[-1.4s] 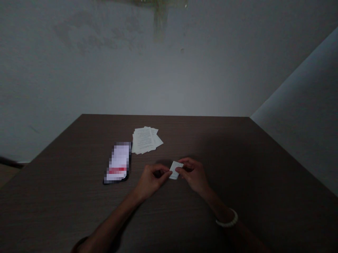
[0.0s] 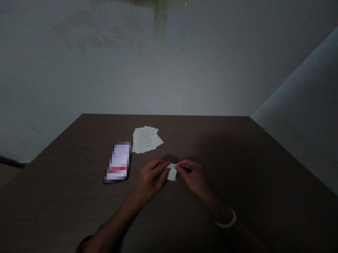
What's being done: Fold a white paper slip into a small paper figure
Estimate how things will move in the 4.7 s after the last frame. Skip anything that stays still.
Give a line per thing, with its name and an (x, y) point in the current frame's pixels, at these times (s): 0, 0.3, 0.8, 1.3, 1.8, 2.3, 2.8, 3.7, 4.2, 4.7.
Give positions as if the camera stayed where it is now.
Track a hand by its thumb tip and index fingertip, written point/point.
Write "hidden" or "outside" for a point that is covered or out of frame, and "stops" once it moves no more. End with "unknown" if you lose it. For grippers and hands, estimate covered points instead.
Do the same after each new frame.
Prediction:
left hand: (167, 170)/(171, 164) (165, 170)/(168, 170) (167, 180)/(172, 177) (162, 174)/(165, 176) (160, 174)/(167, 168) (162, 176)/(166, 180) (163, 176)/(166, 179) (165, 173)/(169, 175) (168, 170)/(170, 168) (170, 166)/(170, 169)
right hand: (175, 167)/(176, 168) (175, 167)/(175, 170) (178, 168)/(176, 162) (183, 172)/(178, 165) (182, 172)/(176, 166) (176, 173)/(174, 165) stops

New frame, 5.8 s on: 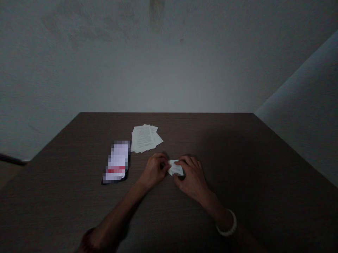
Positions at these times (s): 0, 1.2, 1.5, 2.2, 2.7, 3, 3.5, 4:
left hand: (169, 166)/(169, 167) (169, 166)/(169, 167) (169, 166)/(169, 167) (169, 166)/(169, 167) (169, 166)/(170, 167) (170, 166)/(170, 167) (169, 171)/(170, 166) (170, 174)/(169, 166)
right hand: (176, 174)/(174, 164) (175, 173)/(174, 165) (175, 173)/(174, 167) (179, 180)/(175, 181) (180, 181)/(174, 181) (180, 181)/(175, 182) stops

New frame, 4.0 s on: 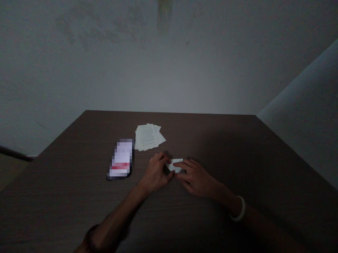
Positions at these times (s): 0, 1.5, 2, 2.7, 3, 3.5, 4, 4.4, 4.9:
left hand: (172, 172)/(171, 165) (168, 165)/(166, 162) (170, 169)/(174, 170) (174, 174)/(177, 172) (172, 173)/(175, 173) (171, 176)/(176, 177) (171, 179)/(175, 177) (172, 181)/(174, 179) (172, 180)/(174, 181)
right hand: (181, 180)/(178, 180) (181, 180)/(175, 178) (187, 174)/(181, 170) (181, 170)/(178, 172) (179, 166)/(176, 160) (178, 164)/(176, 160) (179, 166)/(177, 163) (179, 170)/(179, 170) (178, 169)/(178, 167)

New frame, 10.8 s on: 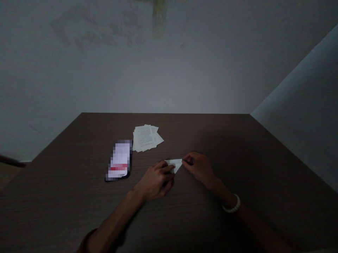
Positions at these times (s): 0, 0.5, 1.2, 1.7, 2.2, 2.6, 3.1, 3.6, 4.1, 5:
left hand: (172, 181)/(175, 181) (172, 181)/(176, 180) (172, 182)/(174, 183) (172, 181)/(175, 183) (173, 172)/(174, 169) (166, 165)/(166, 166) (169, 167)/(169, 159) (169, 167)/(169, 161) (169, 167)/(170, 162) (169, 167)/(169, 165)
right hand: (184, 161)/(185, 161) (177, 170)/(181, 167) (178, 168)/(180, 166) (181, 165)/(180, 165) (177, 169)/(178, 168) (177, 169)/(178, 168) (176, 170)/(175, 161) (176, 171)/(173, 161) (176, 171)/(174, 158) (177, 165)/(177, 166)

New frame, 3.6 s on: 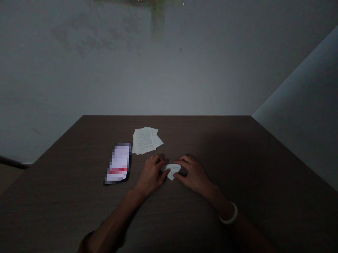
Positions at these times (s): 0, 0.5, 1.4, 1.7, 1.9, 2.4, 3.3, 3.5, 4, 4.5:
left hand: (168, 170)/(169, 164) (168, 170)/(170, 165) (169, 171)/(169, 169) (168, 171)/(169, 169) (168, 171)/(169, 170) (168, 171)/(170, 172) (164, 174)/(168, 175) (164, 175)/(168, 176) (164, 176)/(166, 175) (163, 174)/(162, 177)
right hand: (175, 174)/(172, 164) (176, 175)/(174, 161) (177, 168)/(176, 169) (176, 170)/(176, 168) (174, 170)/(174, 168) (172, 170)/(173, 170) stops

